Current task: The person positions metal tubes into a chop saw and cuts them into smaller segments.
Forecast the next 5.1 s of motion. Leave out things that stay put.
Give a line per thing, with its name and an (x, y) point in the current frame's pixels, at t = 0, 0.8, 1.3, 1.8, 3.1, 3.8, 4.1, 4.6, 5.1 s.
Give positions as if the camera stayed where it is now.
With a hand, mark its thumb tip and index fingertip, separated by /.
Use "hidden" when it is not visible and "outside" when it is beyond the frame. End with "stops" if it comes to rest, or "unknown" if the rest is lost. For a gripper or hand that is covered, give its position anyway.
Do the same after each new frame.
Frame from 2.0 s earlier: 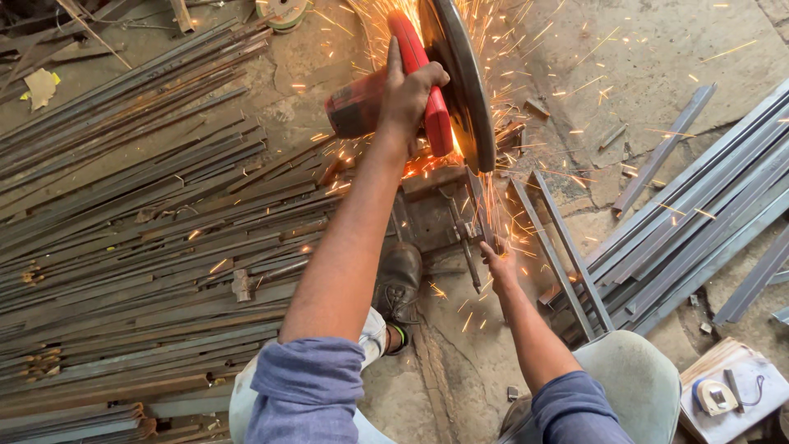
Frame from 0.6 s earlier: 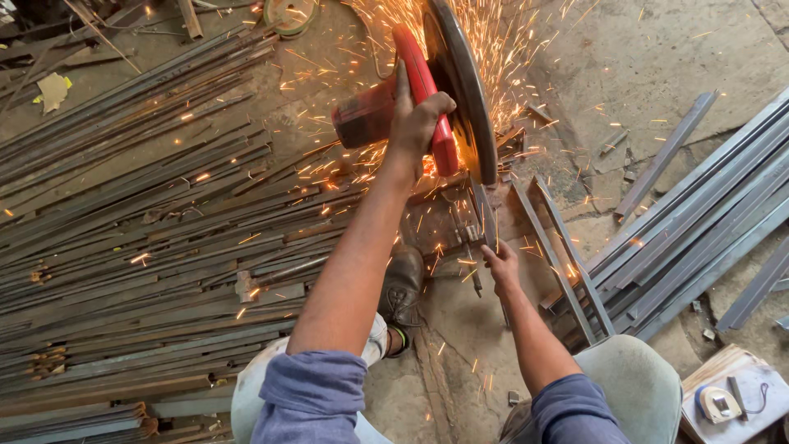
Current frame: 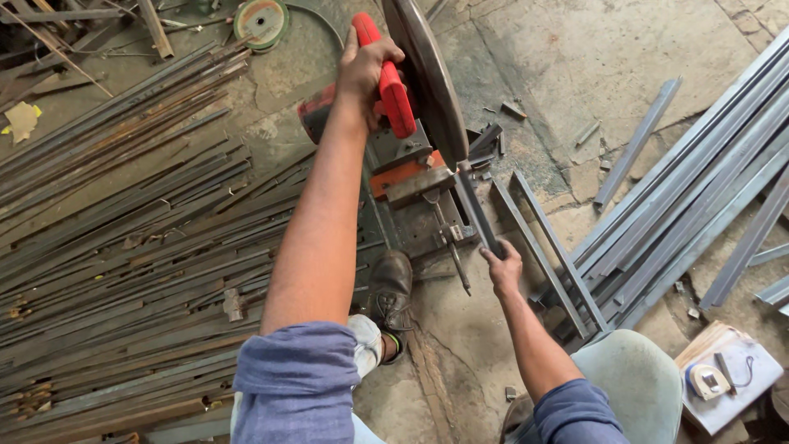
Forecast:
short grey steel bar: (488, 237) (510, 236) (544, 230) (645, 154) (607, 141) stops
short grey steel bar: (561, 250) (561, 250) (561, 250) (561, 250) (497, 239) (480, 238) stops
left hand: (395, 56)/(356, 22) (396, 56)/(355, 21) (386, 53)/(348, 19) (381, 55)/(348, 22) (397, 50)/(358, 18) (400, 60)/(358, 26) (400, 60)/(356, 28) (404, 65)/(362, 31) (407, 71)/(362, 39)
right hand: (483, 249)/(493, 242) (493, 251)/(506, 238) (519, 231)/(531, 220) (656, 197)/(687, 181) (492, 250)/(502, 251) (470, 249)/(475, 244) (471, 251)/(475, 244) (471, 246)/(476, 240) (470, 244)/(479, 233)

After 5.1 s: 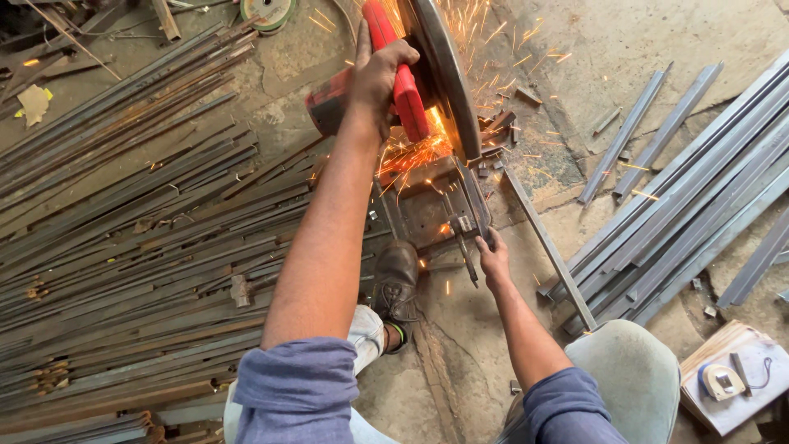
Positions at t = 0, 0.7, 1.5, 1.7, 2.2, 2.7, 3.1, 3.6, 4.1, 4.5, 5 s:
chop saw with red handle: (412, 76) (409, 81) (413, 85) (414, 87) (400, 68) (393, 64) (396, 65) (398, 67) stops
short grey steel bar: (483, 228) (484, 233) (485, 231) (486, 233) (484, 228) (487, 230) (458, 236) (585, 210) (515, 225) (484, 236) (479, 238)
left hand: (409, 54)/(361, 19) (410, 62)/(364, 32) (417, 76)/(371, 41) (420, 81)/(372, 45) (395, 42)/(352, 8) (387, 29)/outside (392, 28)/(348, 0) (398, 29)/outside stops
right hand: (475, 234)/(484, 222) (476, 233)/(483, 220) (479, 234)/(486, 220) (477, 233)/(483, 219) (474, 242)/(486, 232) (480, 241)/(494, 230) (462, 249)/(468, 239) (585, 233)/(583, 225) (517, 227)/(512, 234) (491, 228)/(482, 240) (488, 232)/(481, 245)

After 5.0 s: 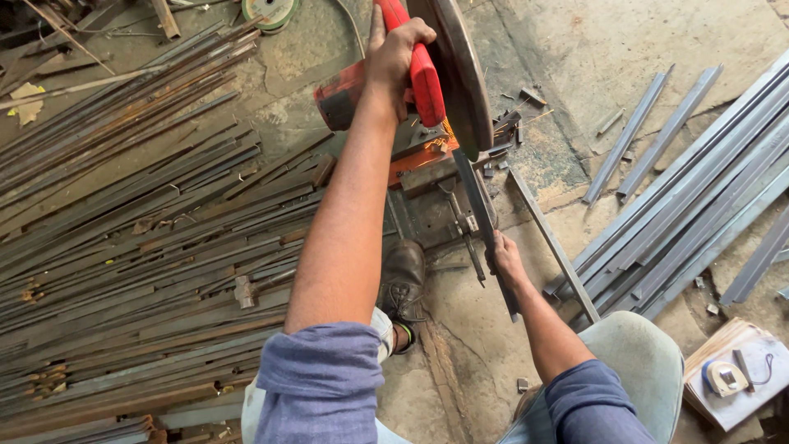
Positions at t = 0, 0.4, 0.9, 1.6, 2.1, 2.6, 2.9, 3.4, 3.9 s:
left hand: (424, 36)/(375, 6) (431, 45)/(380, 14) (432, 47)/(382, 15) (434, 55)/(384, 26) (438, 60)/(388, 31) (439, 64)/(389, 35) (440, 67)/(392, 36) (439, 74)/(391, 41) (430, 54)/(382, 20)
right hand: (496, 231)/(488, 244) (493, 231)/(485, 244) (489, 231)/(480, 241) (489, 227)/(480, 238) (487, 227)/(479, 231) (487, 226)/(478, 231) (483, 226)/(480, 232) stops

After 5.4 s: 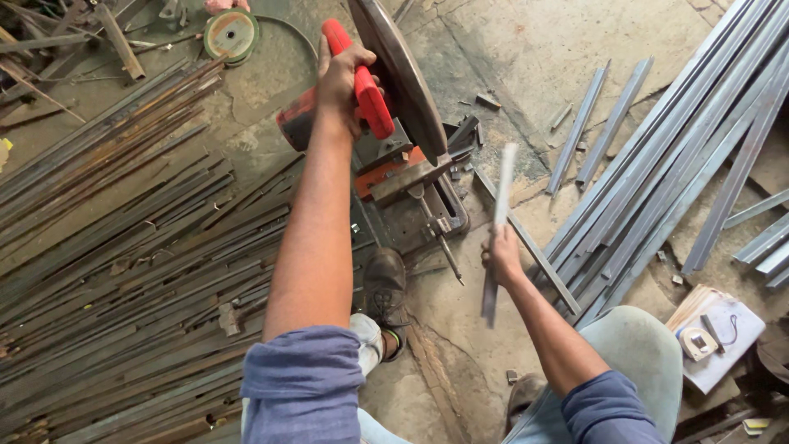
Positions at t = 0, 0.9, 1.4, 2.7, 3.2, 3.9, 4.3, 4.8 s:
short grey steel bar: (498, 234) (590, 123) stops
short grey steel bar: (530, 244) (520, 235) (507, 228) (471, 237) stops
left hand: (366, 57)/(325, 30) (362, 56)/(322, 29) (371, 59)/(326, 35) (387, 71)/(339, 49) (389, 79)/(342, 55) (390, 85)/(343, 59) (391, 88)/(346, 60) (392, 93)/(347, 65)
right hand: (495, 226)/(488, 232) (520, 238)/(536, 226) (505, 234)/(510, 242) (465, 238)/(470, 229) stops

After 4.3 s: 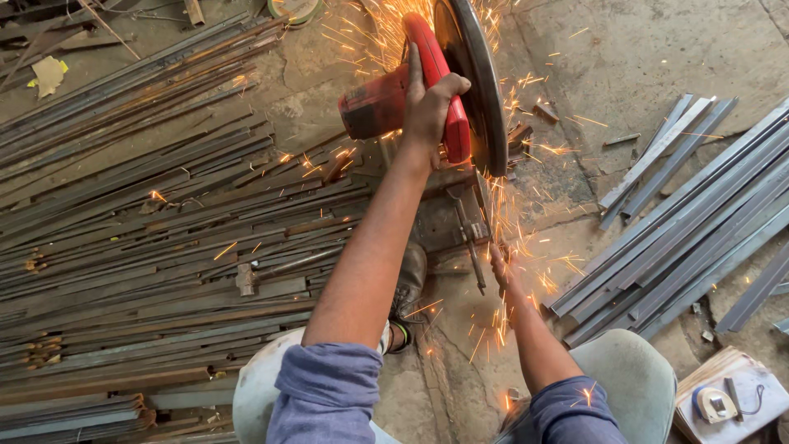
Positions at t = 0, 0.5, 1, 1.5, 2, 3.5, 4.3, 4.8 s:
short grey steel bar: (494, 247) (495, 245) (498, 244) (523, 246) (546, 239) (494, 249) stops
left hand: (460, 86)/(414, 45) (460, 91)/(414, 51) (462, 96)/(414, 54) (441, 56)/(395, 22) (446, 48)/(398, 15) (454, 60)/(405, 25) (460, 68)/(412, 34) (458, 74)/(412, 39)
right hand: (491, 245)/(494, 241) (488, 244)/(493, 239) (489, 244)/(492, 239) (524, 240)/(518, 244) (562, 232)/(547, 233) (486, 261)/(493, 242) (495, 240)/(486, 253) (494, 236)/(483, 247)

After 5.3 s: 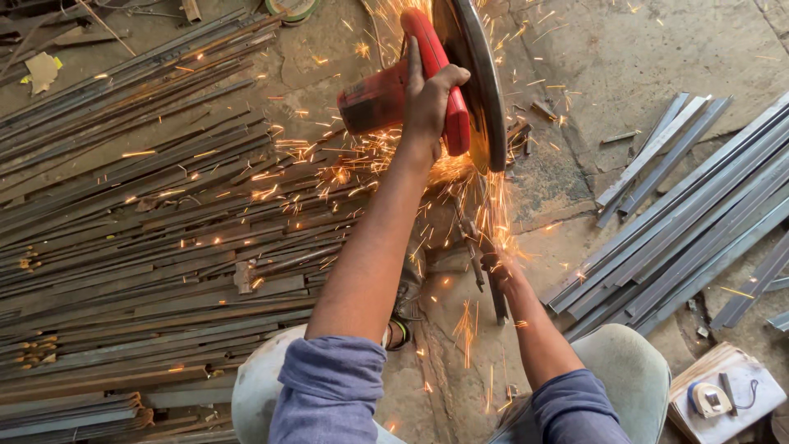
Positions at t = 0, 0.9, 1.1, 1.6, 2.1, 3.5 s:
chop saw with red handle: (445, 86) (445, 87) (445, 89) (445, 88) (444, 90) (419, 84)
short grey steel bar: (491, 249) (490, 246) (490, 248) (490, 246) (488, 246) (507, 243)
left hand: (460, 74)/(413, 37) (460, 78)/(412, 41) (459, 80)/(411, 43) (460, 83)/(412, 44) (460, 89)/(414, 49) (403, 297)/(395, 248)
right hand: (490, 234)/(481, 246) (487, 235)/(478, 242) (488, 232)/(479, 242) (488, 228)/(479, 241) (491, 229)/(478, 240) (508, 239)/(504, 236)

